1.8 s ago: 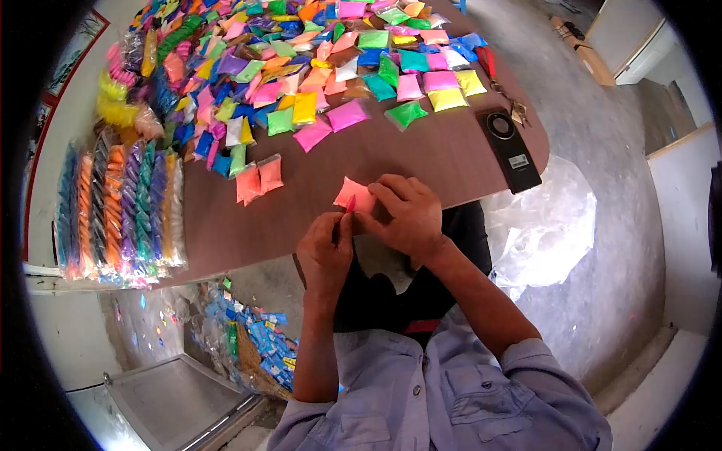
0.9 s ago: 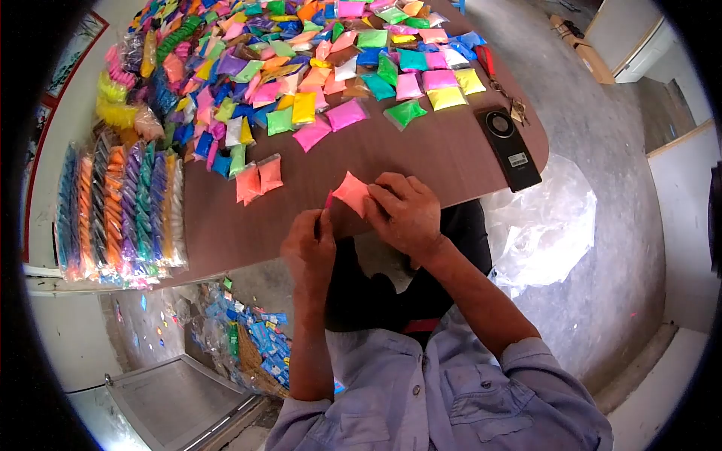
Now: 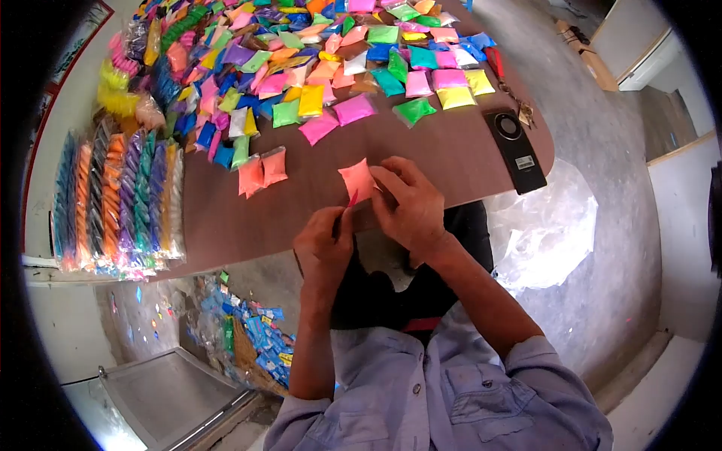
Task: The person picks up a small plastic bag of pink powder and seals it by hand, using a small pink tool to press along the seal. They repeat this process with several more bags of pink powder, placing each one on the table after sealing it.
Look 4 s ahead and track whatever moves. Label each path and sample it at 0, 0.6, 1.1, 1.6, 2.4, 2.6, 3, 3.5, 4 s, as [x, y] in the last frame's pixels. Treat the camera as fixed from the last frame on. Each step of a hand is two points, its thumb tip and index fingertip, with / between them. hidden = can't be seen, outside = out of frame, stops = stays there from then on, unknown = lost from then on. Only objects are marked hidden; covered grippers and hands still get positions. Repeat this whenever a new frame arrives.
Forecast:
pink plastic knife tool: [352, 201] [349, 184] [347, 186] [280, 190] [213, 201] stops
small bag of salmon-pink powder: [358, 182] [355, 179] [356, 180] [356, 181] [356, 184] [356, 185] [346, 171] [328, 167] [299, 163]
left hand: [345, 212]/[341, 212] [340, 191]/[336, 190] [341, 194]/[337, 193] [280, 200]/[278, 203] [213, 211]/[213, 213] stops
right hand: [379, 189]/[380, 174] [368, 183]/[364, 170] [370, 184]/[366, 169] [370, 192]/[363, 172] [372, 196]/[346, 181] [368, 189]/[346, 185] [350, 194]/[348, 172] [328, 185]/[328, 166] [290, 182]/[295, 163]

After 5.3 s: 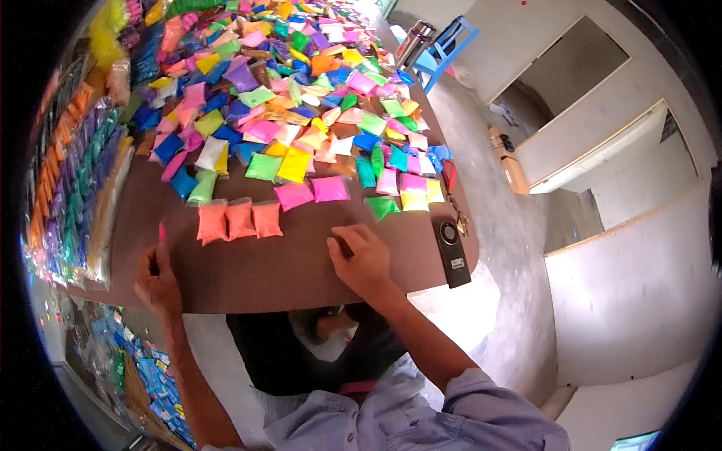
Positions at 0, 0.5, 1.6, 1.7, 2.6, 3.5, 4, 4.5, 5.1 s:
pink plastic knife tool: [162, 235] [162, 233] [165, 235] [164, 237] [162, 234] [163, 236] [170, 246] [172, 261] [172, 261]
small bag of salmon-pink powder: [417, 141] [417, 141] [417, 138] [424, 133] [285, 219] [355, 248] [375, 245] [377, 249] [376, 255]
left hand: [159, 245]/[158, 248] [161, 242]/[158, 250] [163, 244]/[161, 249] [161, 246]/[159, 251] [161, 246]/[160, 251] [161, 246]/[160, 250] [164, 255]/[160, 255] [365, 258]/[360, 257] [377, 255]/[368, 276]
right hand: [332, 240]/[337, 228] [343, 245]/[345, 235] [417, 144]/[420, 133] [425, 140]/[428, 131] [283, 220]/[278, 228] [358, 244]/[356, 249] [378, 251]/[374, 245] [384, 252]/[381, 255] [384, 250]/[378, 254]

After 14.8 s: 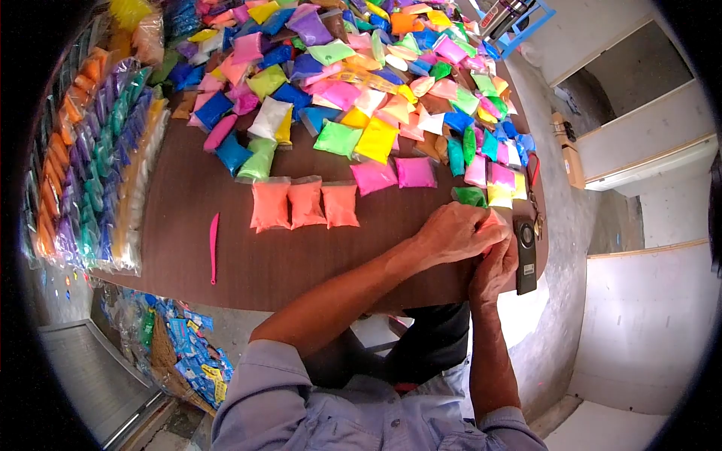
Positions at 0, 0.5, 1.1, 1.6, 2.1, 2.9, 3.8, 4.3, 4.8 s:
small bag of salmon-pink powder: [492, 228] [491, 230] [490, 231] [487, 234] [488, 236] [485, 237] [488, 232] [484, 230] [474, 232]
left hand: [503, 229]/[482, 229] [502, 227]/[485, 226] [498, 222]/[482, 222] [498, 224]/[478, 225] [497, 223]/[481, 223] [493, 217]/[473, 219] [496, 222]/[476, 222] [499, 218]/[495, 201] [571, 426]/[583, 411]
right hand: [507, 231]/[487, 228] [510, 229]/[489, 229] [506, 229]/[488, 225] [504, 229]/[486, 226] [501, 229]/[484, 232] [498, 229]/[484, 228] [502, 229]/[486, 232] [492, 228]/[482, 235] [490, 228]/[480, 232]

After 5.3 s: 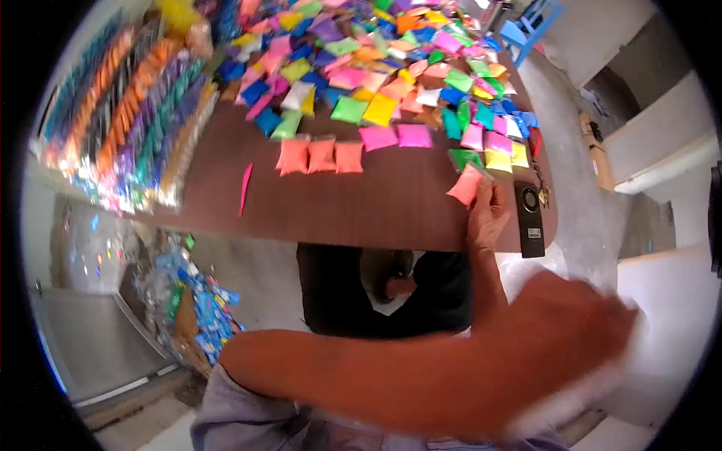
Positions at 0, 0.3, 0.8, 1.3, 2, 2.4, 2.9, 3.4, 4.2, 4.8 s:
small bag of salmon-pink powder: [467, 184] [468, 187] [454, 176] [464, 191] [455, 197] [451, 199] [452, 200] [454, 191] stops
left hand: [562, 348]/[562, 329] [450, 210]/[439, 191] [447, 193]/[437, 190] [454, 196]/[451, 179] [453, 193]/[445, 188] [451, 190]/[446, 186] [451, 190]/[445, 187] [450, 196]/[441, 192] [453, 194]/[449, 190] [456, 204]/[450, 195]
right hand: [484, 179]/[473, 188] [483, 184]/[477, 182] [479, 182]/[482, 183] [476, 189]/[474, 180] [467, 191]/[464, 189] [463, 191]/[460, 188] [468, 193]/[466, 192] [474, 187]/[472, 184] [462, 186]/[459, 188] [471, 187]/[465, 183]

